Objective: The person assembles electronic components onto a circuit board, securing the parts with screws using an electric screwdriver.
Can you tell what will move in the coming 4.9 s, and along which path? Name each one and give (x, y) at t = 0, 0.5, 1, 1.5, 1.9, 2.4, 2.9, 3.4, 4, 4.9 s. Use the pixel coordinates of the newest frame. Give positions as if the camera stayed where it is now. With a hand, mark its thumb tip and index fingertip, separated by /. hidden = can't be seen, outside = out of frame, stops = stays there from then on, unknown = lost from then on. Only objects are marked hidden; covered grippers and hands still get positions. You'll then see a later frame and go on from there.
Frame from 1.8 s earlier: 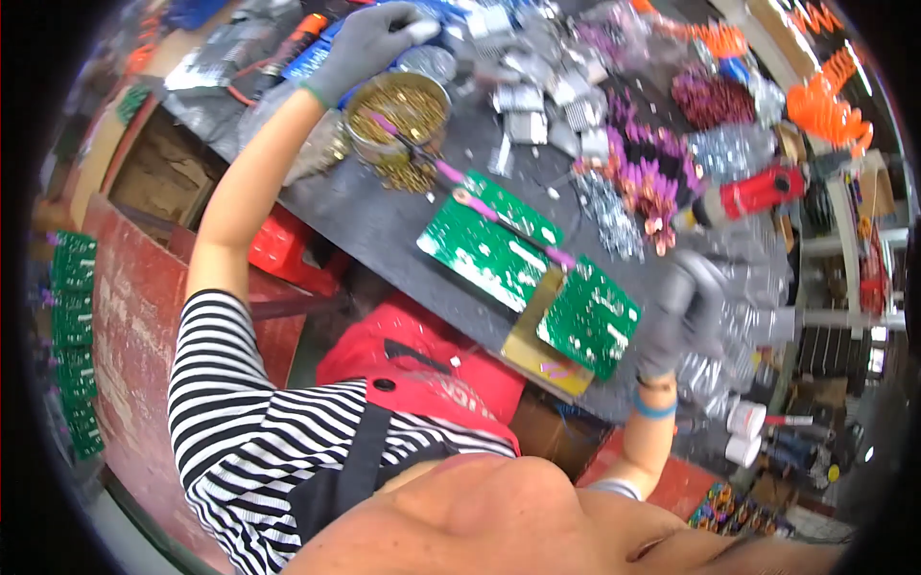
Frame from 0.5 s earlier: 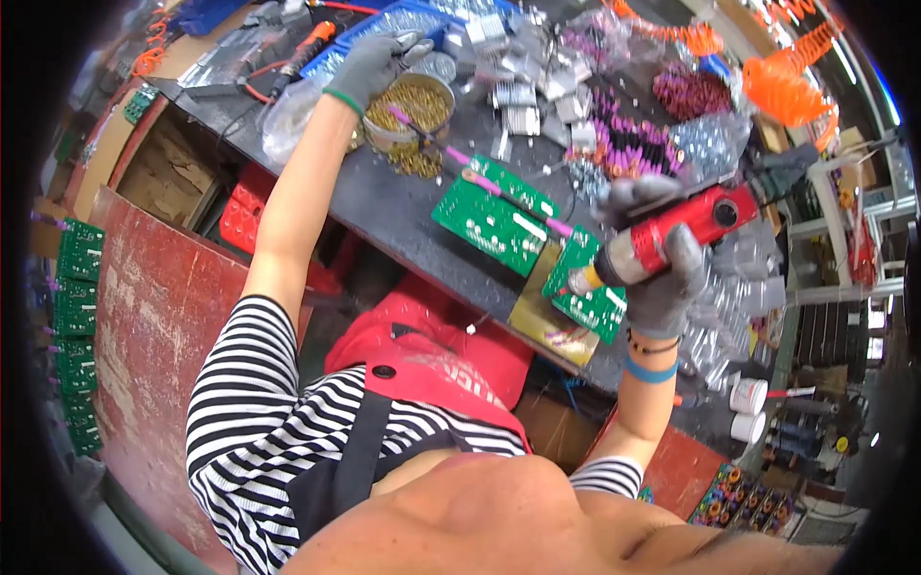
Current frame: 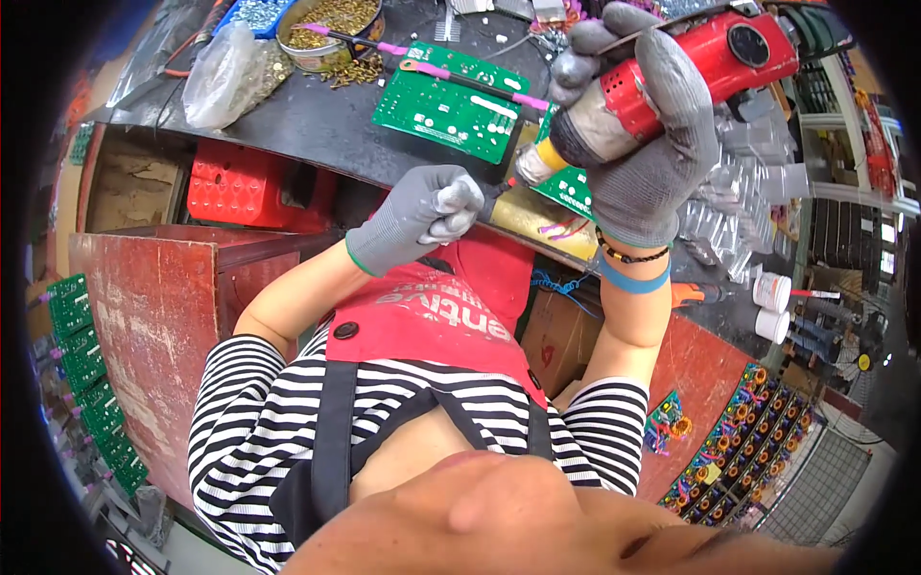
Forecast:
red electric screwdriver: (669, 89) (660, 112) (662, 118) (626, 56) (601, 27) (573, 19) (589, 33) (610, 113) (620, 112) (595, 42)
left hand: (464, 181)/(470, 208) (478, 201)/(489, 230) (485, 184)/(493, 223) (439, 184)/(462, 180) (391, 169)/(401, 162) (378, 129)/(387, 130) (378, 136)/(389, 135) (444, 174)/(467, 208) (454, 160)/(486, 206) (360, 144)/(371, 144)
right hand: (667, 48)/(623, 6) (639, 83)/(632, 41) (588, 117)/(602, 77) (640, 40)/(632, 15) outside outside (541, 4)/outside (608, 78)/(591, 38) (609, 89)/(595, 33) (556, 11)/(565, 4)

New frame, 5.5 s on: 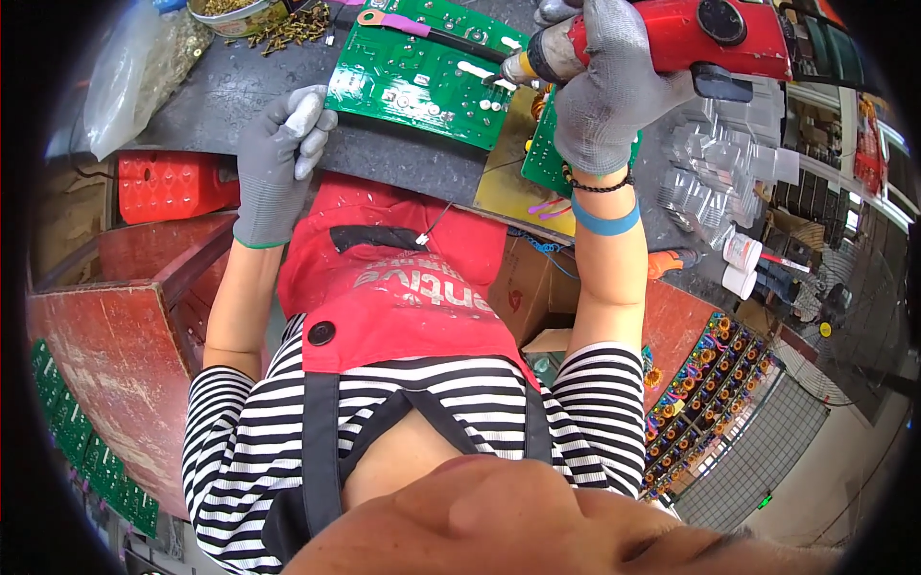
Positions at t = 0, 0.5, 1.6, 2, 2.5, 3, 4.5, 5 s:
red electric screwdriver: (652, 37) (676, 117) outside outside outside outside outside outside
left hand: (309, 102)/(326, 93) (371, 166)/(392, 165) (334, 148)/(353, 129) (301, 115)/(311, 100) (321, 99)/(334, 95) (310, 109)/(325, 97) (346, 153)/(366, 131) (308, 98)/(318, 90)
right hand: outside (740, 107)/(717, 41) outside outside outside outside outside outside

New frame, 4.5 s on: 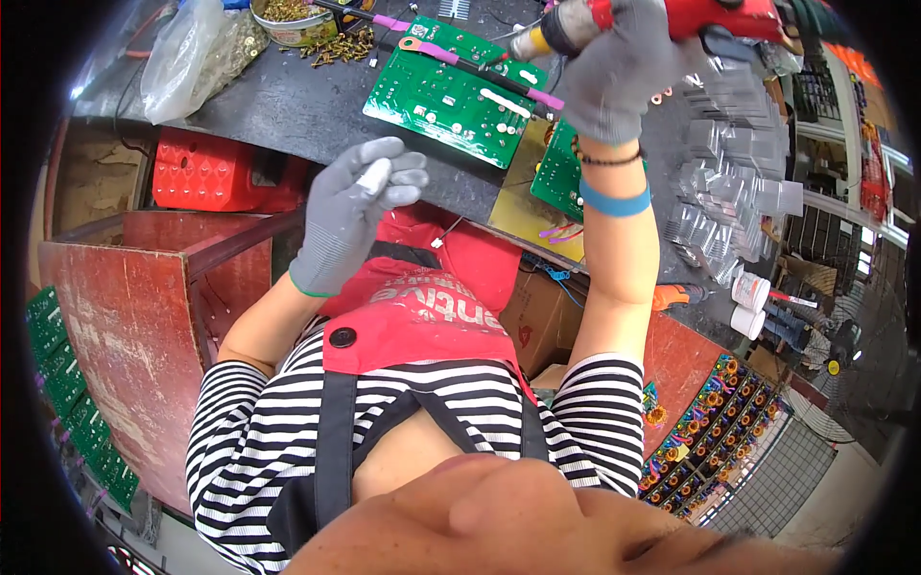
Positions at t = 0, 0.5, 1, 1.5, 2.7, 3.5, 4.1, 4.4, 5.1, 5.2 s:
red electric screwdriver: (655, 16) outside outside (670, 25) (706, 265) (715, 261) (746, 195) (736, 187) (745, 199) (747, 208)
left hand: (377, 160)/(397, 144) (348, 109)/(357, 104) (372, 106)/(374, 106) (346, 130)/(351, 122) (528, 312)/(513, 288) (539, 312)/(542, 280) (497, 216)/(495, 213) (512, 184)/(510, 186) (499, 192)/(497, 197) (495, 201)/(496, 203)
right hand: outside outside outside outside (672, 232)/(673, 185) (659, 255)/(666, 220) (745, 157)/(747, 149) (730, 146)/(732, 140) (737, 168)/(743, 152) (761, 180)/(761, 158)

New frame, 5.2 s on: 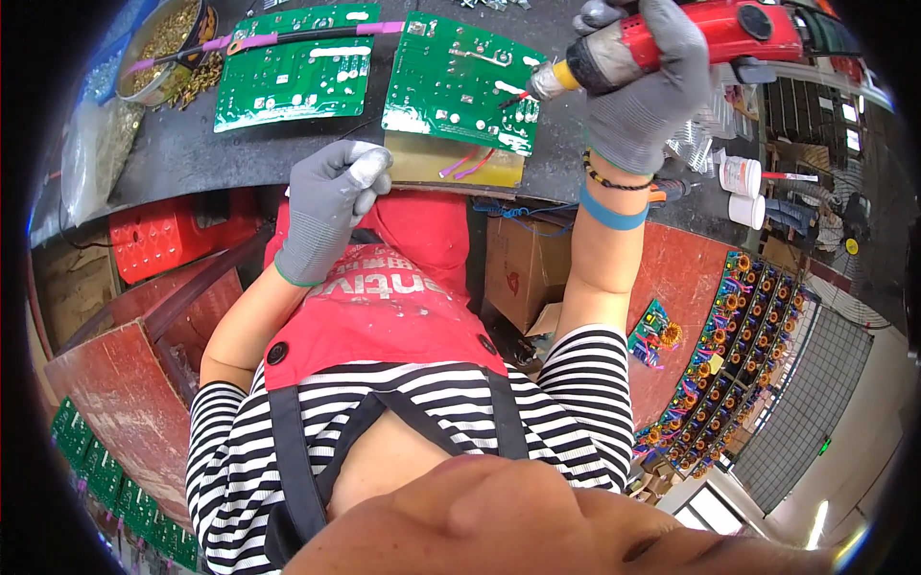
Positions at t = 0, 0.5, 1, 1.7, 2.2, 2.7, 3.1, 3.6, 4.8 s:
red electric screwdriver: (668, 43) (601, 74) (636, 117) (655, 96) (671, 86) (676, 63) (667, 64) (654, 61) (625, 80)
left hand: (376, 154)/(385, 156) (402, 161)/(418, 198) (396, 133)/(440, 180) (434, 165)/(470, 178) (437, 169)/(469, 164) (375, 162)/(387, 159) (373, 128)/(384, 126) (367, 128)/(375, 125) (398, 154)/(443, 180)
right hand: outside (601, 23)/outside (526, 39)/outside (635, 48)/(620, 6) (657, 39)/outside (653, 10)/(666, 8) (628, 18)/(644, 9) (624, 22)/(639, 12) (595, 30)/outside

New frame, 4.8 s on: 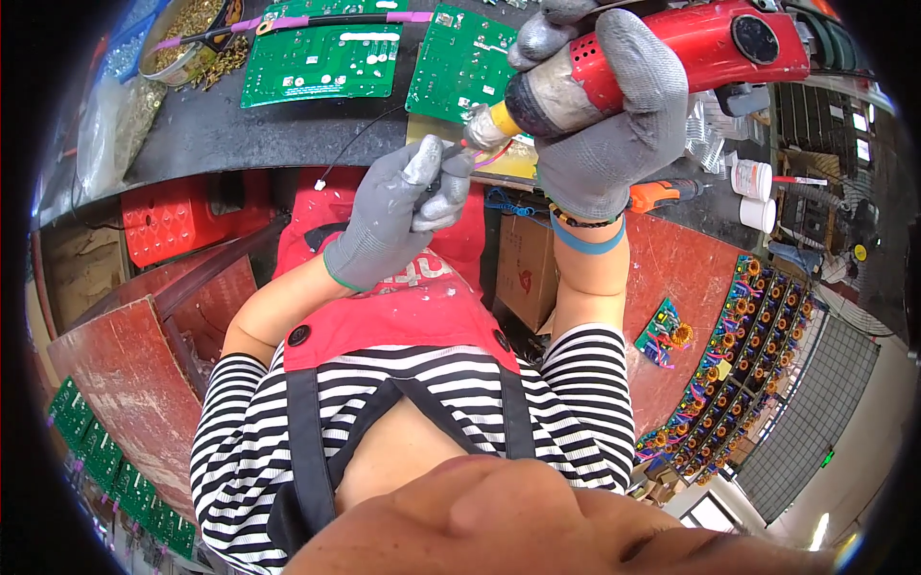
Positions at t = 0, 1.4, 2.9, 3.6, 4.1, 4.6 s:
red electric screwdriver: (642, 66) (633, 6) (607, 46) (631, 57) (648, 0) outside
left hand: (424, 136)/(466, 165) (399, 112)/(409, 121) (390, 162)/(427, 202) (399, 150)/(449, 182) (393, 151)/(405, 131) (396, 116)/(405, 127)
right hand: (616, 20)/outside outside (491, 34)/outside (550, 36)/(496, 1) outside outside

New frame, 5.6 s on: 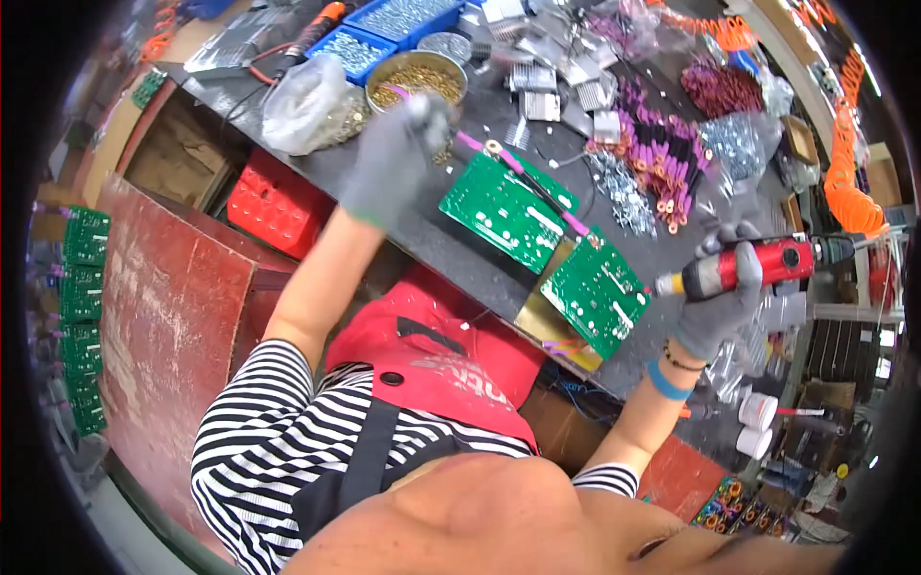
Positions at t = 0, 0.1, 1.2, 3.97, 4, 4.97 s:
red electric screwdriver: (748, 267) (737, 272) (722, 278) (698, 281) (698, 281) (698, 184)
left hand: (427, 110)/(440, 118) (401, 28)/(388, 24) (442, 34)/(445, 31) (520, 284)/(545, 279) (520, 284)/(545, 279) (520, 180)/(539, 158)
right hand: (743, 248)/(738, 222) (735, 253)/(730, 223) (710, 263)/(715, 231) unknown

